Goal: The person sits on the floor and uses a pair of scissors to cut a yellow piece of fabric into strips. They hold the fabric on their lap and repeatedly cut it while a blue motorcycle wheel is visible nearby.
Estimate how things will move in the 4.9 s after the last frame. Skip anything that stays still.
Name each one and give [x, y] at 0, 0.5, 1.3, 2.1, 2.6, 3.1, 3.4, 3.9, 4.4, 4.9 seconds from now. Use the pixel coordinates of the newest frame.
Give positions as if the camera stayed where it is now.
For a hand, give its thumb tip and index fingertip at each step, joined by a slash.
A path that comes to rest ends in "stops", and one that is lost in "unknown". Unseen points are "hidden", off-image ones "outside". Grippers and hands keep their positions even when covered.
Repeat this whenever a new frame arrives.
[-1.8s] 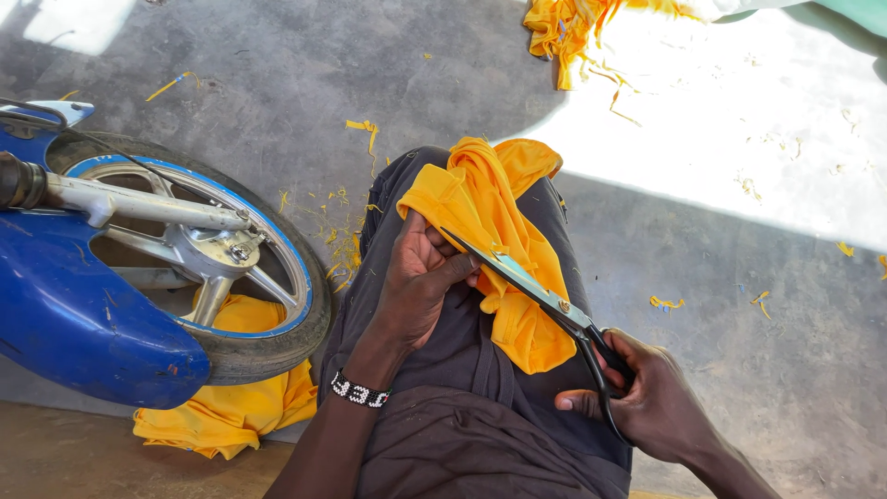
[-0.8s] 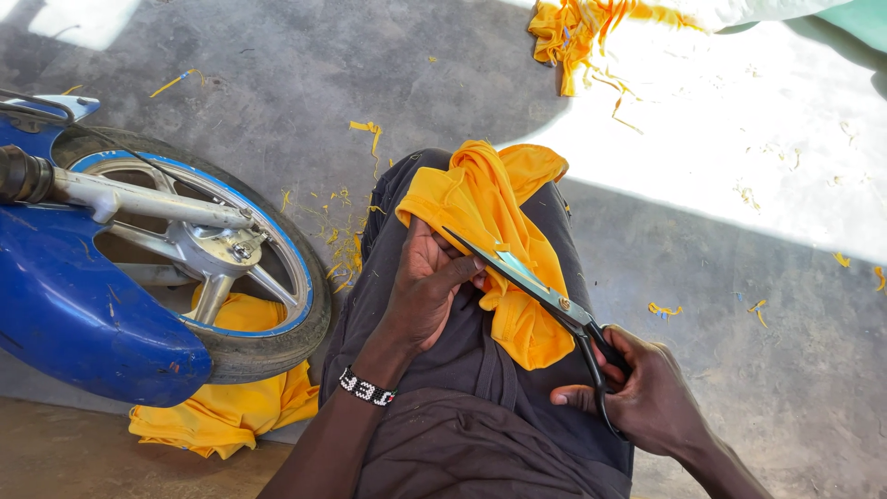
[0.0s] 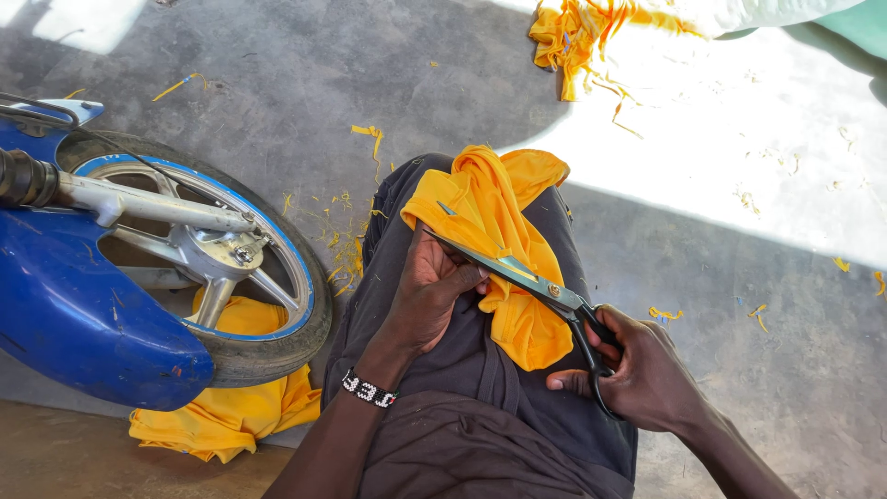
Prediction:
large black-handled scissors: [546, 290] [548, 287] [550, 285] [538, 269] [540, 263] [606, 184] [699, 171] outside [695, 259] [557, 202]
yellow fabric garment: [496, 238] [499, 239] [504, 239] [503, 235] [502, 235] [538, 229] [576, 246] [700, 216] [540, 231] [507, 211]
left hand: [486, 269]/[462, 210] [491, 267]/[467, 208] [490, 259]/[473, 218] [498, 265]/[476, 216] [503, 257]/[480, 219] [585, 339]/[599, 303] [529, 251]/[517, 205] [550, 66]/[562, 61] [407, 170]/[422, 170] [436, 192]/[426, 189]
right hand: [545, 383]/[604, 355] [552, 370]/[590, 357] [548, 378]/[605, 352] [536, 364]/[594, 335] [561, 342]/[595, 331] [577, 236]/[560, 242] [649, 243]/[650, 243] [794, 286]/[840, 301] [671, 330]/[701, 342] [555, 276]/[592, 264]

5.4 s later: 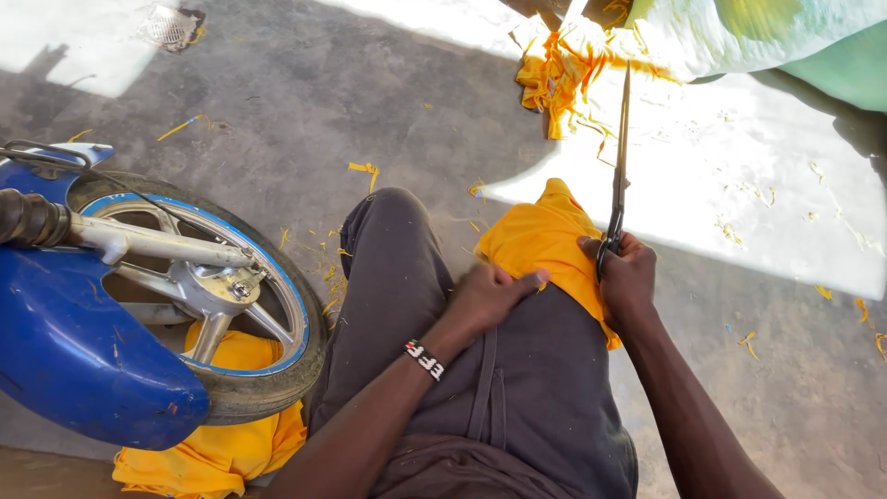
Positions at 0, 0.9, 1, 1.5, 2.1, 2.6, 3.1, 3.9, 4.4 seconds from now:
large black-handled scissors: [618, 187] [644, 206] [648, 221] [665, 247] [571, 215] [744, 188] [561, 251] [533, 217] [538, 229]
yellow fabric garment: [552, 249] [566, 251] [557, 258] [564, 263] [492, 263] [547, 243] [495, 262] [490, 250] [501, 250]
left hand: [537, 265]/[509, 282] [536, 177]/[542, 177] [502, 194]/[514, 177] [515, 199]/[526, 191] [399, 246]/[376, 210] [441, 158]/[433, 152] [394, 277]/[369, 297] [427, 263]/[428, 254] [426, 250]/[429, 246]
right hand: [574, 236]/[591, 243] [585, 285]/[620, 277] [593, 308]/[627, 299] [619, 314]/[642, 326] [571, 288]/[594, 280] [661, 270]/[690, 265] [547, 321]/[564, 320] [529, 277]/[553, 278] [540, 296]/[565, 289]

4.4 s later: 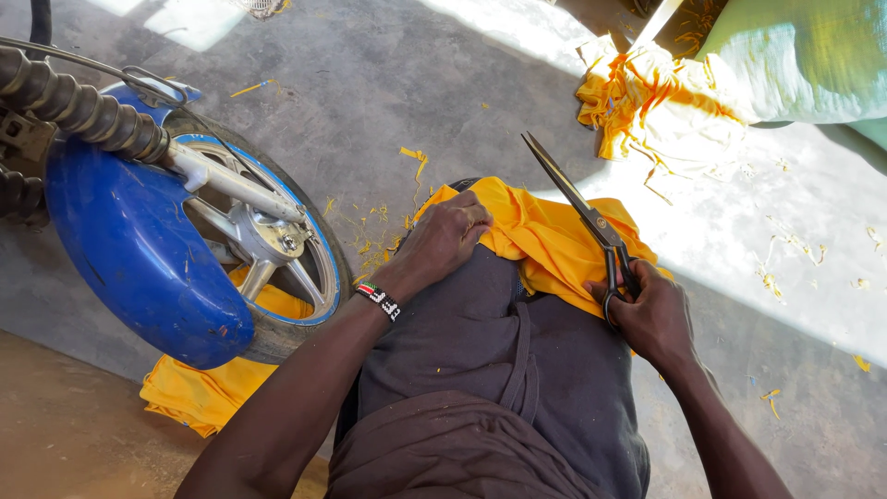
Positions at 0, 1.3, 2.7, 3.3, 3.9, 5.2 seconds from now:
large black-handled scissors: [597, 225] [578, 272] [577, 247] [574, 245] [572, 244] [575, 254]
yellow fabric garment: [552, 243] [556, 251] [534, 234] [534, 234] [534, 234] [541, 242]
left hand: [486, 226]/[489, 223] [453, 186]/[458, 194] [328, 205]/[332, 188] [299, 236]/[304, 228] [323, 197]/[288, 176] [436, 228]/[442, 229]
right hand: [588, 289]/[614, 287] [605, 334]/[644, 335] [572, 303]/[619, 318] [567, 302]/[615, 317] [567, 300]/[612, 314] [569, 309]/[615, 324]

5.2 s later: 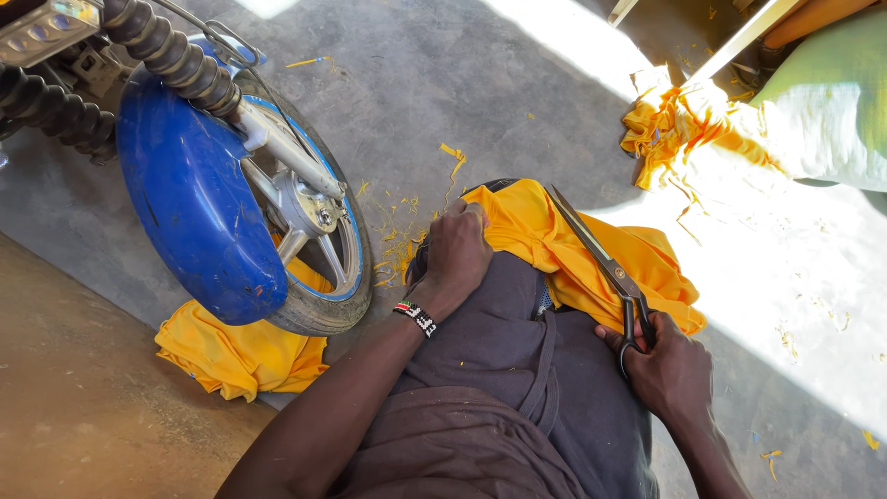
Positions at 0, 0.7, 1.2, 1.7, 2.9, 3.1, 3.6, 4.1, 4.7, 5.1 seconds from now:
large black-handled scissors: [615, 273] [614, 278] [583, 280] [573, 266] [585, 272] [583, 266] [590, 274] [584, 272] [570, 259] [568, 253]
right hand: [601, 327]/[645, 350] [599, 333]/[648, 357] [595, 348]/[650, 343] [620, 330]/[638, 311] [602, 336]/[655, 324] [607, 329]/[652, 309] [611, 346]/[661, 326] [610, 341]/[655, 321] [628, 319]/[648, 308] [637, 303]/[648, 295]

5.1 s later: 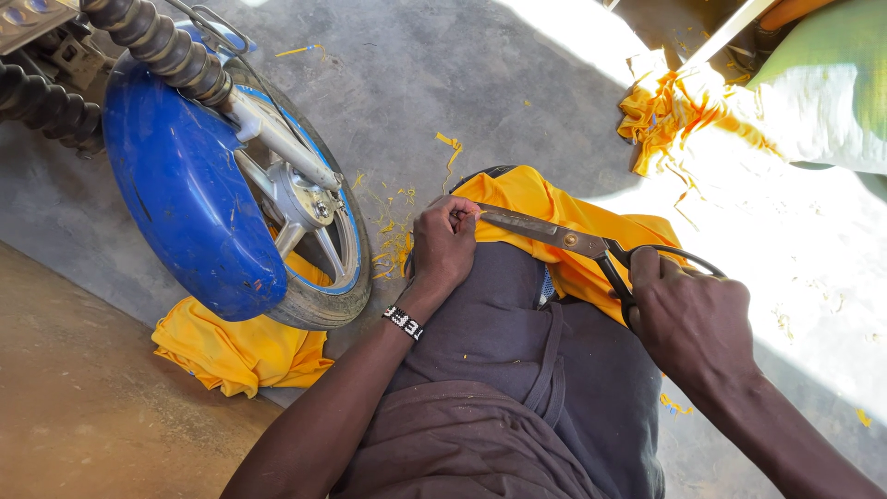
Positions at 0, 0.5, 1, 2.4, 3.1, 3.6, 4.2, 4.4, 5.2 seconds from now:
large black-handled scissors: [574, 241] [596, 246] [591, 254] [589, 217] [586, 220] [545, 196] [543, 189] [547, 187] [551, 153]
yellow fabric garment: [577, 240] [576, 241] [575, 243] [571, 239] [571, 239] [576, 230] [572, 202] [577, 213] [609, 220]
left hand: [473, 212]/[476, 214] [476, 220]/[478, 211] [469, 207]/[468, 209] [437, 195]/[428, 183] [379, 179]/[384, 172] [430, 218]/[443, 214] [381, 158]/[381, 151] [342, 175]/[337, 160] [493, 205]/[507, 177]
right hand: [645, 290]/[656, 282] [623, 308]/[673, 298] [655, 320]/[671, 299] [590, 282]/[637, 297] [582, 288]/[614, 294] [541, 259]/[584, 274] [535, 252]/[575, 268] [537, 251]/[576, 267] [514, 215]/[535, 225]

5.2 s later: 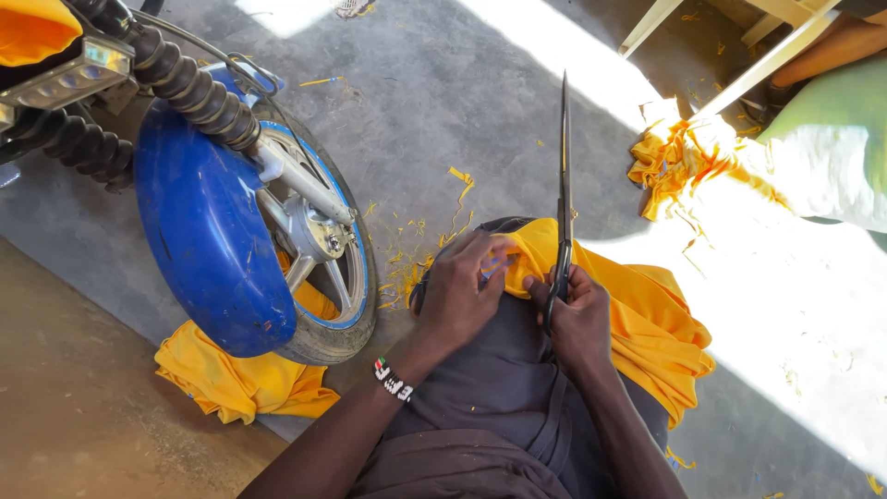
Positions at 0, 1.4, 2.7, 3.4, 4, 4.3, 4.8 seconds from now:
large black-handled scissors: [563, 222] [541, 226] [589, 298] [597, 303] [586, 243] [555, 225] [560, 261]
yellow fabric garment: [617, 298] [607, 303] [588, 309] [594, 320] [611, 324] stops
left hand: [503, 269]/[518, 245] [450, 200]/[446, 216] [480, 236]/[487, 242] [502, 235]/[511, 242] [422, 211]/[433, 235] [482, 264]/[487, 267] [511, 249]/[512, 248]
right hand: [523, 279]/[543, 289] [516, 272]/[533, 280] [588, 372]/[641, 364] [629, 371]/[661, 356] [557, 305]/[589, 307] [519, 285]/[545, 281] [529, 334]/[552, 325]

